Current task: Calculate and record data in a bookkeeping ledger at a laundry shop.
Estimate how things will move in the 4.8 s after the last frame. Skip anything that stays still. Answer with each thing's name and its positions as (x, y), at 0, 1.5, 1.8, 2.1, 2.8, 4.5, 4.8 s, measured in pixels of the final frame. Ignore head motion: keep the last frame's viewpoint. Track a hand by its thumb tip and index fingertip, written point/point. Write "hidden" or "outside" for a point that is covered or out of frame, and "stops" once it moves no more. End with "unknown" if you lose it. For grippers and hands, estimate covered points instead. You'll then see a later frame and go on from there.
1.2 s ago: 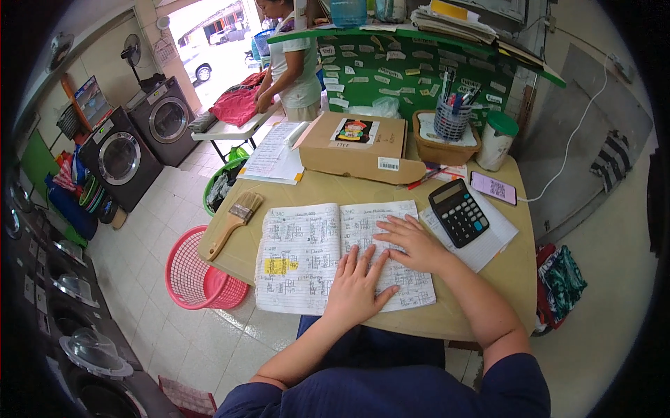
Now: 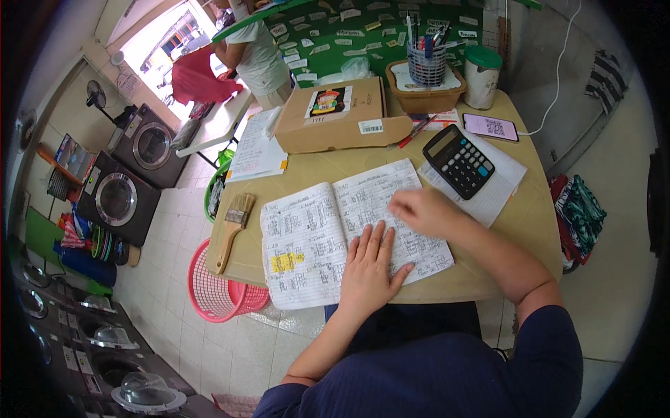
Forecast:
left hand: (410, 264)/(388, 228) (411, 265)/(384, 223) (357, 240)/(360, 237) (355, 238)/(358, 237) (367, 249)/(365, 244) (370, 257)/(367, 259) (371, 253)/(368, 254)
right hand: (396, 209)/(399, 209) (432, 146)/(414, 158) (377, 221)/(375, 238) (367, 238)/(372, 249) (441, 171)/(460, 122) (381, 220)/(382, 233) (378, 247)/(386, 242)

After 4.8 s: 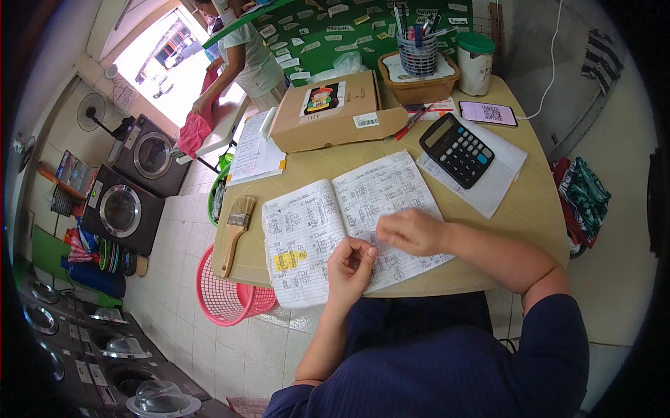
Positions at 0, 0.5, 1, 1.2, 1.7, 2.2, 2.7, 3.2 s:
left hand: (373, 248)/(370, 249) (375, 250)/(370, 248) (361, 247)/(360, 247) (325, 241)/(330, 239) (232, 266)/(269, 228) (260, 250)/(305, 214) outside (452, 151)/(458, 154)
right hand: (379, 242)/(387, 236) (375, 260)/(388, 250) (376, 257)/(387, 247) (377, 253)/(387, 245) (380, 250)/(391, 245) (379, 251)/(389, 244) (377, 251)/(387, 244) (378, 236)/(379, 232)

